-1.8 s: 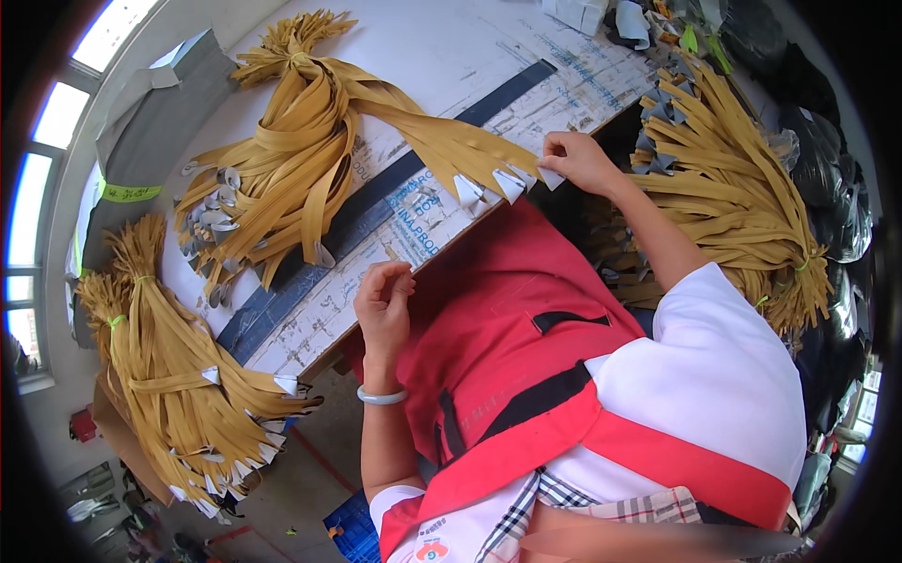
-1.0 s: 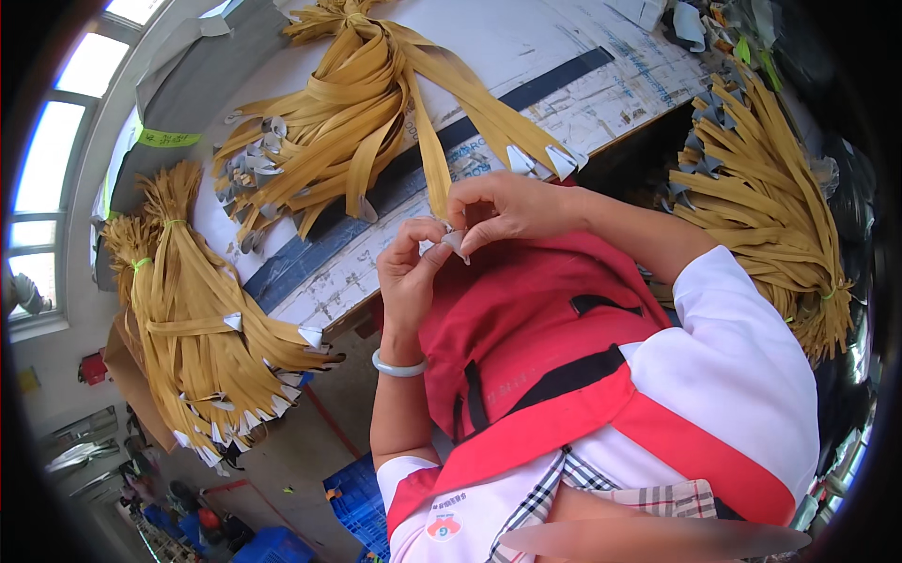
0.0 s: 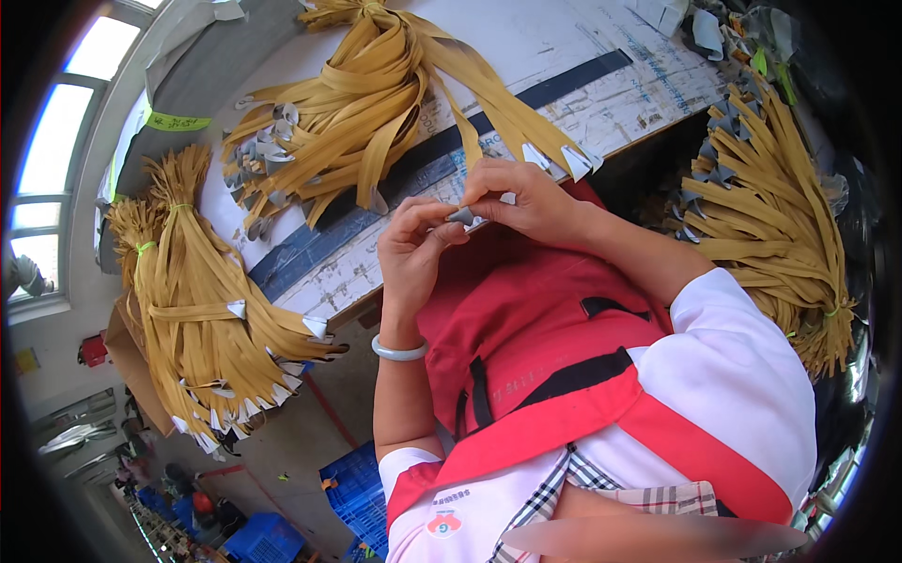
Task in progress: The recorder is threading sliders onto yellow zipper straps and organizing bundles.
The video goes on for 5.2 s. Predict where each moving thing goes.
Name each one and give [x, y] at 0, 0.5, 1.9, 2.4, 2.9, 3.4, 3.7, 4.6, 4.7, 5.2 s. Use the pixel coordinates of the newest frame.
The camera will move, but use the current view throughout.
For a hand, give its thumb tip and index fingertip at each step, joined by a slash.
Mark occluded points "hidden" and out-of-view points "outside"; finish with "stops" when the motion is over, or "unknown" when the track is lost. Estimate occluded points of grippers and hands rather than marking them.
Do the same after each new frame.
yellow zipper strap with grey tip: [462, 127] [371, 147] hidden hidden hidden hidden hidden hidden hidden hidden
yellow zipper strap with grey tip: hidden hidden hidden hidden [500, 94] [477, 99] [447, 104] [435, 114] [439, 117] hidden
left hand: [457, 223]/[452, 214] [310, 254]/[308, 253] [436, 180]/[431, 185] [429, 199]/[428, 196] [275, 247]/[274, 240] [504, 208]/[504, 196] [469, 203]/[464, 195] [448, 207]/[444, 202] [453, 212]/[448, 212] [397, 229]/[393, 220]
right hand: [468, 209]/[472, 203] [517, 194]/[521, 192] [446, 188]/[456, 173] [451, 176]/[457, 185] [573, 151]/[564, 147] [543, 189]/[545, 182] [485, 195]/[488, 185] [463, 184]/[470, 191] [465, 188]/[472, 196] [540, 178]/[536, 165]

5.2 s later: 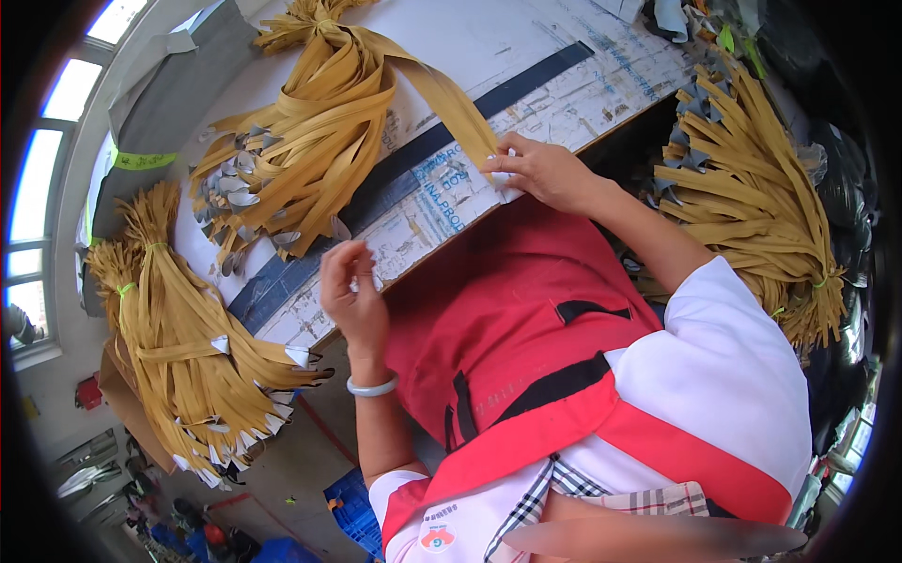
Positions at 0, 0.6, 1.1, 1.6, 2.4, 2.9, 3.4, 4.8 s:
yellow zipper strap with grey tip: [440, 104] [399, 109] [391, 118] [393, 124] hidden hidden hidden hidden
yellow zipper strap: hidden [420, 102] [420, 102] [420, 102] [412, 135] [425, 113] [393, 111] [390, 129]
left hand: [364, 254]/[360, 246] [441, 210]/[428, 184] [420, 202]/[413, 201] [402, 204]/[398, 199] [453, 237]/[454, 224] [462, 236]/[463, 230] [425, 229]/[417, 220] [402, 225]/[402, 219]
right hand: [505, 185]/[500, 172] [445, 191]/[448, 184] [425, 200]/[431, 192] [416, 185]/[422, 186] [486, 226]/[477, 215] [478, 233]/[472, 224] [431, 214]/[434, 207] [416, 208]/[428, 210]

